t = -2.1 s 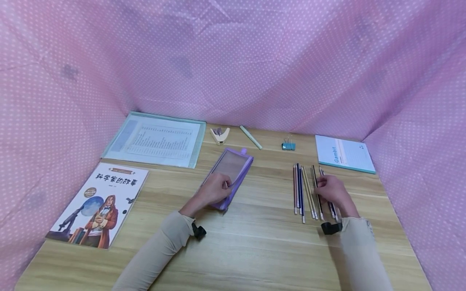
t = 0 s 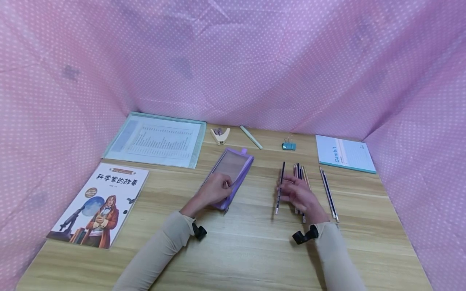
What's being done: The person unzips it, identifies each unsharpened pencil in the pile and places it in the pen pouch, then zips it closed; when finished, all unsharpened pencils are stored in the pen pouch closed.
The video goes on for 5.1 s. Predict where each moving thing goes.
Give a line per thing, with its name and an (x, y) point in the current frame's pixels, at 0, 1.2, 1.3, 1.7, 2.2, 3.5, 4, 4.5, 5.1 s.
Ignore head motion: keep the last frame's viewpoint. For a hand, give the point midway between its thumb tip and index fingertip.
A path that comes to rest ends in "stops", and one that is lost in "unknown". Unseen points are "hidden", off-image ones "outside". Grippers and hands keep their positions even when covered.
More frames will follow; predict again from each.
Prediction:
dark striped pencil: (280, 188) (245, 185) (244, 184) (240, 182) (239, 183) hidden hidden hidden hidden
right hand: (280, 183) (245, 181) (244, 180) (242, 178) (242, 177) (295, 174) (316, 176) (319, 184) (315, 192)

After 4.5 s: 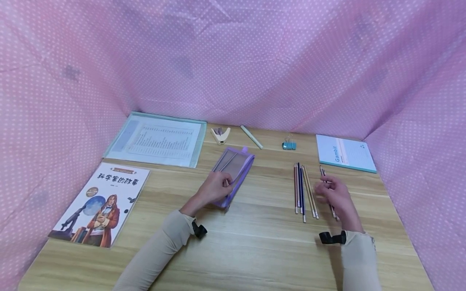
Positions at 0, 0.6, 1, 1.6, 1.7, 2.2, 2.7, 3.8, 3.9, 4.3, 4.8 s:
yellow pencil: (312, 192) (312, 192) (313, 191) (314, 192) (314, 192) (316, 193) (316, 196) (317, 189) (316, 189) (309, 188) (295, 188)
right hand: (319, 183) (315, 191) (317, 192) (319, 193) (318, 194) (317, 195) (318, 198) (316, 190) (316, 189) (310, 186) (294, 188)

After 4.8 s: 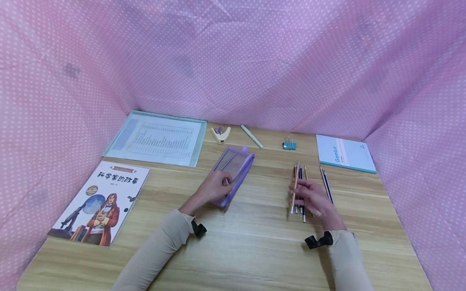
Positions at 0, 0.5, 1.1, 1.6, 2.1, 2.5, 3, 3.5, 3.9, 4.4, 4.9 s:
yellow pencil: (295, 188) (284, 187) (269, 187) (255, 185) (247, 183) (242, 184) (239, 184) hidden hidden hidden hidden
right hand: (294, 188) (282, 186) (268, 182) (254, 183) (245, 182) (242, 181) (239, 180) (239, 181) (244, 180) (272, 176) (300, 175)

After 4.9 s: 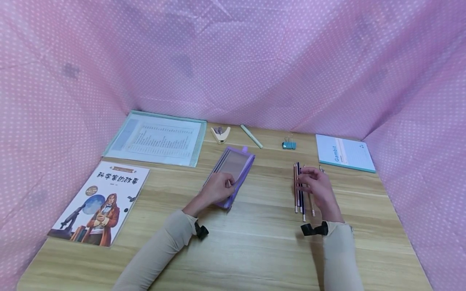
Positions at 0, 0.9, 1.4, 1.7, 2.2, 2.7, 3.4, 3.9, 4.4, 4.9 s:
right hand: (300, 175) (308, 188) (305, 190) (304, 191) (304, 195) (306, 194) (306, 187) stops

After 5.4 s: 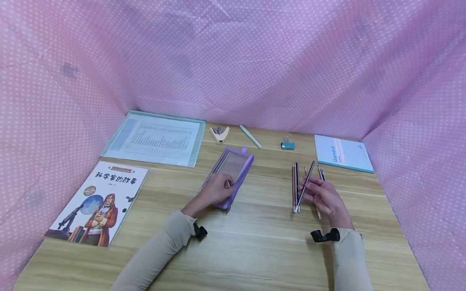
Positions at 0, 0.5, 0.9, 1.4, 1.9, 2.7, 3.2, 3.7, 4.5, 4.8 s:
blue striped pencil: (305, 187) (296, 186) (284, 186) (272, 185) (259, 183) (244, 184) (240, 183) (237, 183) hidden hidden
right hand: (305, 183) (295, 182) (283, 183) (271, 182) (258, 180) (243, 179) (241, 177) (242, 176) (256, 175) (274, 174)

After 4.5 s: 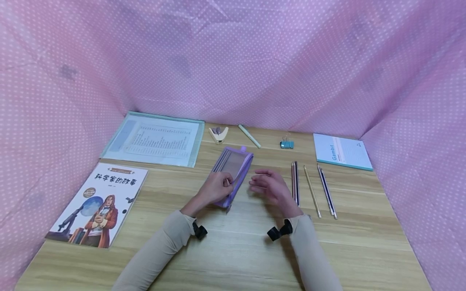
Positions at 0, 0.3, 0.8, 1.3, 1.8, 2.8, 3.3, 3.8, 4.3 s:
right hand: (255, 175) (273, 174) (296, 175) (302, 180) (300, 182) (300, 188) (298, 191) (302, 190) (302, 186)

